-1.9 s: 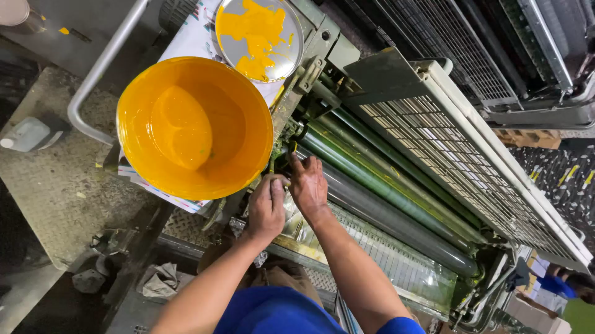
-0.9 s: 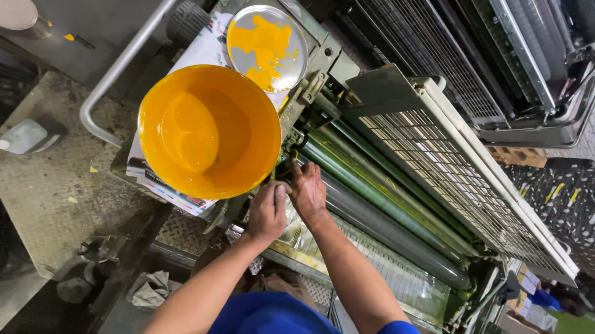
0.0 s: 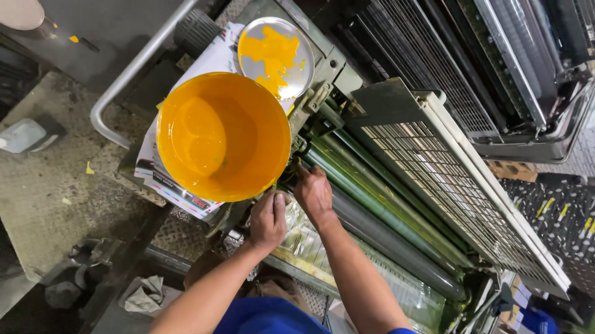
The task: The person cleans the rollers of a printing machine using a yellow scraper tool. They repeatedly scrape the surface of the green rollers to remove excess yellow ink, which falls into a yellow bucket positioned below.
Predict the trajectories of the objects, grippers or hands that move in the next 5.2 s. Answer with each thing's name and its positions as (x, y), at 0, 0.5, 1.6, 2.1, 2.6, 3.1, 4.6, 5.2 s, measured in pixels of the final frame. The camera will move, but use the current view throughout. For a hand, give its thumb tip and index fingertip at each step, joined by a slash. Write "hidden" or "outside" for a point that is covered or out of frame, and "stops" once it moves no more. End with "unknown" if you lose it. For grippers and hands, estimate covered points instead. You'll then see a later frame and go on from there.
small dirty wiping rag: (283, 196) (276, 201) (282, 195) (287, 193) (293, 181) (292, 188) (279, 196) (283, 196)
left hand: (280, 193)/(286, 197) (274, 200)/(278, 203) (280, 195)/(284, 200) (282, 193)/(287, 199) (293, 183)/(298, 189) (287, 192)/(291, 198) (277, 198)/(281, 203) (283, 196)/(285, 202)

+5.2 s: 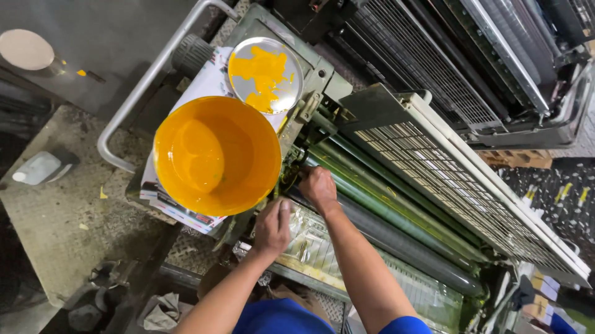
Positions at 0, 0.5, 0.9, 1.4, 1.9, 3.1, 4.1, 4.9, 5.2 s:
small ink-stained scraper: (301, 173) (300, 170) (298, 170) (302, 174) (301, 165) (315, 182) (290, 177) (322, 236) (302, 261)
small dirty wiping rag: (286, 203) (294, 194) (278, 209) (278, 216) (278, 208) (282, 211) (284, 216) (304, 278) (280, 317)
left hand: (286, 203)/(290, 208) (293, 197)/(296, 205) (277, 209)/(282, 215) (273, 213)/(279, 218) (276, 208)/(280, 216) (280, 212)/(285, 214) (283, 216)/(286, 218) (308, 274)/(302, 259) (284, 321)/(278, 313)
right hand: (303, 173)/(302, 167) (302, 175)/(302, 172) (302, 174)/(302, 170) (303, 174)/(302, 171) (303, 172)/(301, 166) (318, 190)/(315, 179) (293, 185)/(295, 177) (320, 242)/(325, 236) (297, 273)/(298, 263)

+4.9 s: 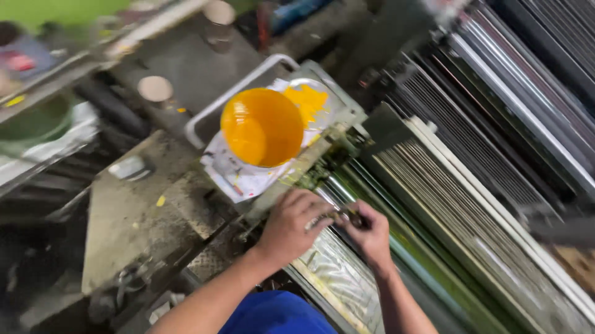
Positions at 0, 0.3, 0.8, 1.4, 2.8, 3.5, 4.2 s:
small ink-stained scraper: (342, 215) (321, 230) (314, 239) (320, 228) (333, 193) (333, 187) (333, 187)
small dirty wiping rag: (323, 216) (296, 244) outside (2, 177) (304, 195) (308, 193) (295, 202)
left hand: (327, 214)/(325, 200) (298, 249)/(295, 241) outside (3, 177)/outside (307, 202)/(309, 194) (305, 184)/(308, 197) (294, 196)/(300, 203)
right hand: (339, 219)/(344, 216) (314, 240)/(316, 232) (311, 257)/(309, 238) (316, 246)/(316, 230) (334, 200)/(339, 189) (333, 192)/(334, 185) (334, 189)/(335, 185)

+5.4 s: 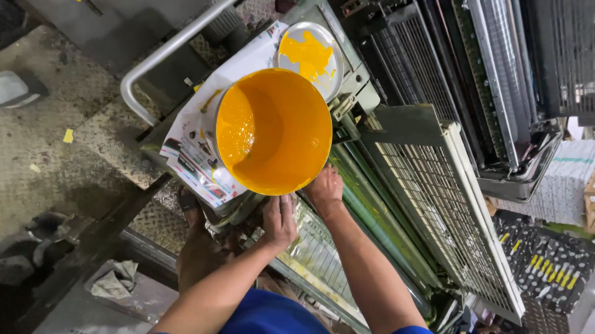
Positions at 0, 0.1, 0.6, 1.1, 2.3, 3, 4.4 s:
small dirty wiping rag: (289, 199) (285, 202) (273, 197) (274, 198) (287, 204) (284, 203) (280, 202)
left hand: (287, 196)/(294, 195) (282, 195)/(290, 195) (274, 197)/(282, 199) (276, 201)/(285, 205) (285, 201)/(290, 199) (283, 203)/(289, 205) (277, 204)/(282, 207)
right hand: (309, 174)/(315, 171) (306, 177)/(314, 167) (317, 166)/(319, 165) (315, 171)/(322, 170) (314, 168)/(316, 161) (312, 167)/(315, 163) (339, 162)/(332, 150)

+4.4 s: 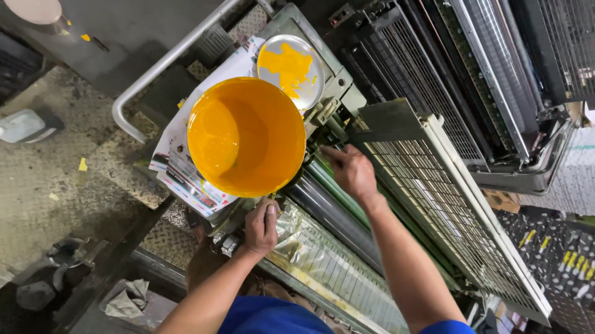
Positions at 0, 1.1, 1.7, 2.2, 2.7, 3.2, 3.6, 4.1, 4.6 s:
small ink-stained scraper: (322, 156) (309, 103) (313, 102) (306, 107) (309, 108) (332, 95) (347, 147) (329, 187) hidden
small dirty wiping rag: (273, 204) (279, 208) (281, 206) (282, 204) (280, 208) (285, 203) (284, 198) (283, 209) (292, 213)
left hand: (270, 206)/(276, 209) (275, 210)/(278, 211) (278, 210)/(280, 210) (279, 209)/(280, 210) (279, 208)/(281, 209) (285, 205)/(287, 204) (281, 204)/(283, 207) (277, 205)/(283, 210) (289, 207)/(296, 203)
right hand: (328, 160)/(320, 149) (313, 106)/(324, 80) (312, 124)/(320, 86) (324, 139)/(309, 104) (328, 135)/(316, 95) (329, 115)/(328, 92) (353, 159)/(345, 148) (333, 190)/(332, 182) (320, 188)/(323, 185)

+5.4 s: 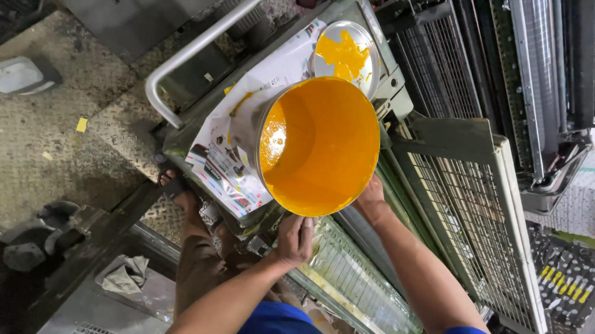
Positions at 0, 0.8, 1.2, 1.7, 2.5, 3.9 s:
small dirty wiping rag: (311, 221) (332, 209) (332, 210) (333, 211) (315, 216) (319, 215)
left hand: (312, 219)/(318, 217) (330, 210)/(333, 215) (330, 211)/(333, 214) (332, 213)/(335, 215) (315, 217)/(318, 223) (317, 215)/(322, 218)
right hand: (344, 183)/(345, 166) (344, 179)/(346, 174) (339, 178)/(345, 177) (350, 180)/(350, 179) (336, 180)/(340, 168) (342, 180)/(341, 166)

